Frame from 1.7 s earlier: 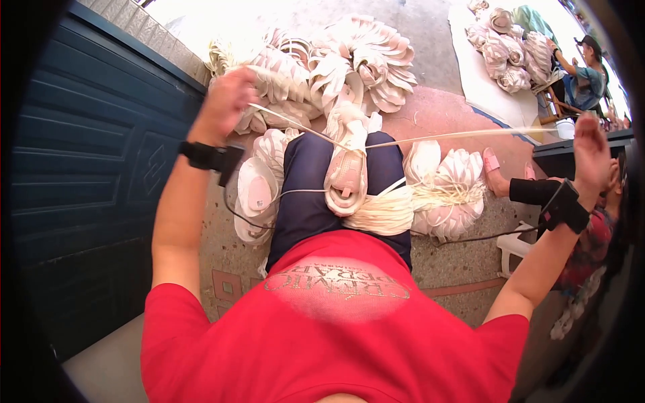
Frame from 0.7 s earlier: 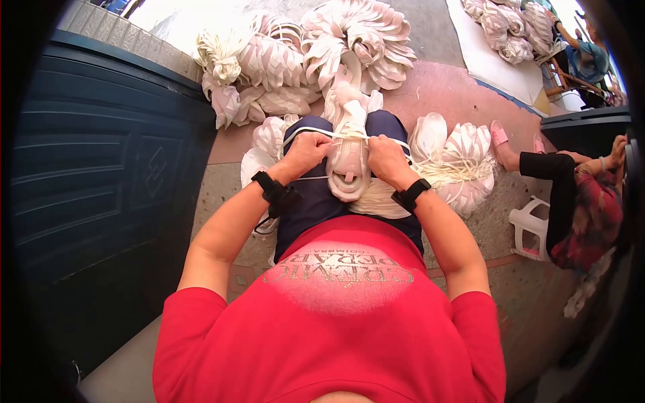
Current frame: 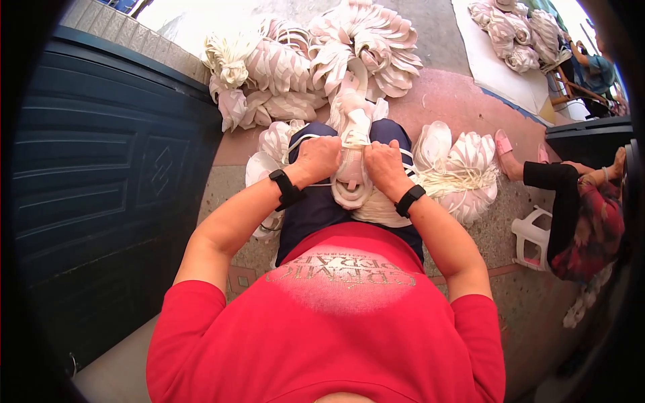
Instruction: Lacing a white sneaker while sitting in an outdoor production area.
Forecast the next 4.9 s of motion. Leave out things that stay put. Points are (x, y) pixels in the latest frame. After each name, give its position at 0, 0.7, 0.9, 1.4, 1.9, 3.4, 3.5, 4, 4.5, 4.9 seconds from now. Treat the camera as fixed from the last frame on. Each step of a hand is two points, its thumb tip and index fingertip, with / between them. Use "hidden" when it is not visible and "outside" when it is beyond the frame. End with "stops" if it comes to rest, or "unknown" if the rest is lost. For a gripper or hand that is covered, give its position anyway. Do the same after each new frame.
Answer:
white and pink sneaker upper: (352, 167) (354, 170) (358, 165) (360, 189) (351, 170) (355, 173) (354, 173) (358, 175) (356, 174) (352, 165)
cream flat shoelace: (353, 144) (355, 146) (363, 144) (313, 138) (362, 146) (363, 147) (363, 147) (359, 140) (377, 140) (357, 142)
left hand: (339, 149)/(334, 150) (341, 161)/(338, 157) (351, 158)/(348, 154) (381, 148)/(385, 143) (357, 151)/(352, 151) (353, 157)/(349, 156) (355, 156)/(351, 156) (358, 156)/(359, 149) (372, 147)/(371, 139) (359, 96)/(359, 101)
right hand: (372, 156)/(370, 155) (377, 166)/(382, 162) (376, 163)/(379, 158) (372, 158)/(371, 150) (369, 152)/(370, 151) (376, 159)/(370, 144) (376, 160)/(370, 144) (374, 160)/(368, 141) (392, 129)/(396, 121) (384, 144)/(383, 149)

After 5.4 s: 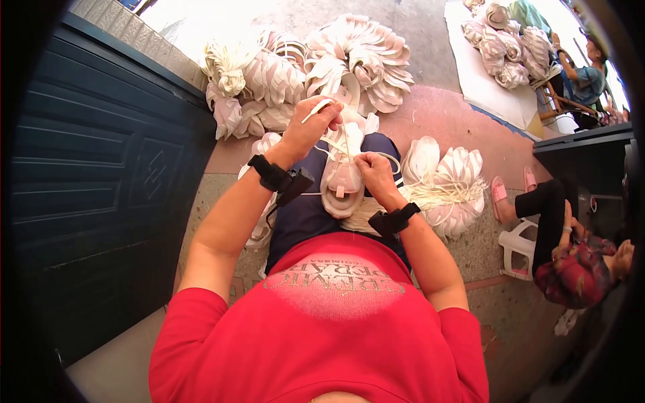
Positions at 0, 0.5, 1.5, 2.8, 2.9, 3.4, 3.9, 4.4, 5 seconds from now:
cream flat shoelace: (345, 152) (344, 153) (343, 152) (339, 151) (336, 150) (342, 162) (342, 163) (351, 165) (349, 164)
left hand: (341, 105)/(343, 114) (335, 178)/(336, 168) (335, 179)/(338, 165) (337, 173)/(338, 167) (335, 165)/(332, 164) (250, 130)/(255, 133) (254, 147)/(253, 144) (344, 157)/(342, 153) (333, 157)/(332, 154)
right hand: (358, 160)/(356, 160) (355, 167)/(353, 165) (353, 163)/(355, 158) (353, 167)/(350, 157) (348, 168)/(344, 159) (403, 158)/(394, 160) (420, 170)/(412, 168) (439, 171)/(431, 169) (517, 206)/(512, 208)

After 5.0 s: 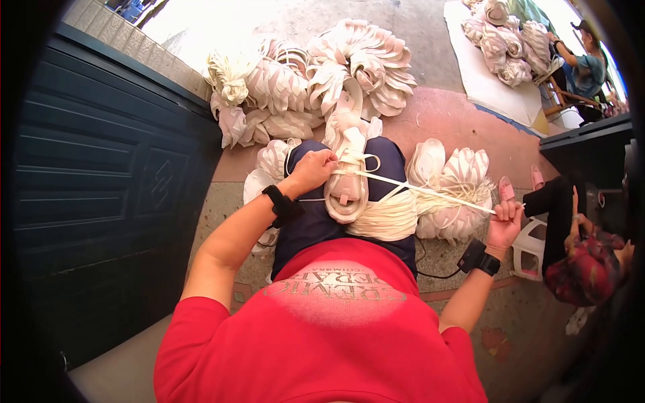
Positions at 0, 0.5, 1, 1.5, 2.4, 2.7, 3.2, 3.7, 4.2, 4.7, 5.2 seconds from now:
left hand: (336, 163)/(334, 160) (316, 174)/(310, 178) (336, 177)/(328, 168) (334, 173)/(329, 169) (322, 169)/(320, 167) (335, 173)/(333, 172) (336, 164)/(336, 163) (342, 164)/(342, 162) (341, 154)/(339, 149) (344, 161)/(346, 154) (328, 183)/(323, 179)
right hand: (523, 206)/(518, 209) (510, 205)/(503, 201) (447, 179)/(445, 181) (362, 186)/(372, 181) (375, 175)/(376, 176) (372, 184)/(373, 183) (383, 180)/(385, 178) (384, 180)/(387, 176) (385, 180)/(388, 177) (438, 182)/(433, 172) (370, 155)/(368, 145)

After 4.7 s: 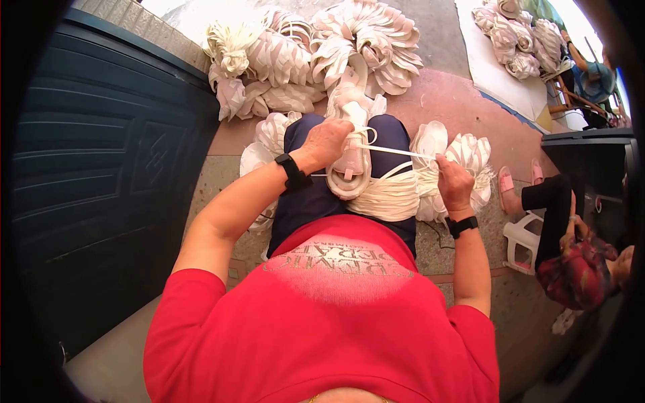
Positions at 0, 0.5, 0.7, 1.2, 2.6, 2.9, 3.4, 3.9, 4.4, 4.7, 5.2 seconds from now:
left hand: (348, 137)/(351, 130) (331, 158)/(325, 154) (312, 165)/(307, 163) (283, 146)/(289, 139) (329, 150)/(331, 147) (325, 142)/(324, 140) (326, 148)/(323, 150) (337, 152)/(331, 144) (337, 140)/(337, 134) (337, 141)/(335, 139) (331, 144)/(328, 142)
right hand: (443, 166)/(439, 155) (375, 132)/(374, 122) (375, 138)/(374, 139) (373, 158)/(376, 162) (376, 155)/(375, 155) (375, 153)/(373, 154) (372, 151)/(376, 152) (368, 157)/(376, 158) (369, 155)/(369, 152) (368, 155)/(369, 155) (472, 91)/(460, 93)

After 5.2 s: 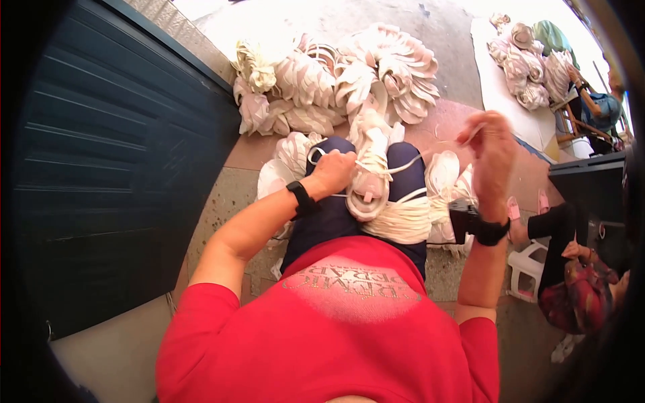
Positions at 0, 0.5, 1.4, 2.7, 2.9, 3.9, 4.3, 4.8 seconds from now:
left hand: (352, 165)/(349, 163) (352, 164)/(347, 165) (337, 149)/(338, 147) (339, 126)/(346, 137) (277, 90)/(290, 96) (348, 174)/(346, 172) (347, 176)/(344, 177) (354, 180)/(352, 178)
right hand: (488, 120)/(477, 122) (367, 171)/(365, 176) (387, 175)/(389, 183) (511, 113)/(508, 127) (540, 143)/(536, 156) (397, 180)/(399, 185) (389, 185)/(389, 183) (385, 186)/(389, 186)

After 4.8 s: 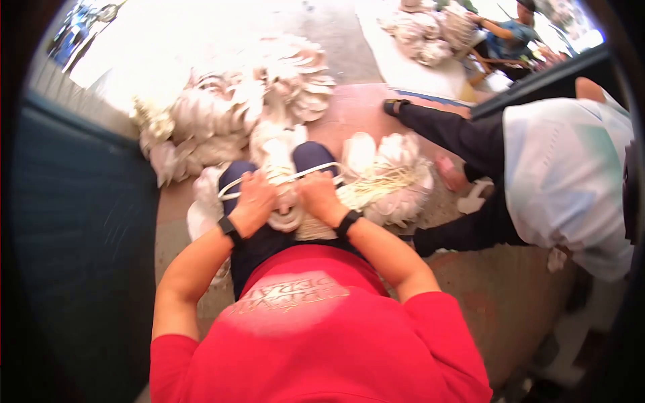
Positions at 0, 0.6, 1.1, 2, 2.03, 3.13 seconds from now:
white and pink sneaker upper: (285, 197) (279, 178) (276, 176) (281, 187) stops
cream flat shoelace: (282, 178) (273, 164) (272, 162) (280, 164) (278, 163) (284, 170)
left hand: (268, 198)/(266, 197) (253, 186)/(252, 182) (256, 192)/(257, 186) (273, 164)/(272, 164) (272, 161)/(271, 161) (211, 230)/(200, 224)
right hand: (299, 192)/(304, 191) (298, 176)/(296, 171) (277, 184)/(278, 180) (288, 159)/(292, 160) (285, 157)/(288, 156) (339, 190)/(330, 185)

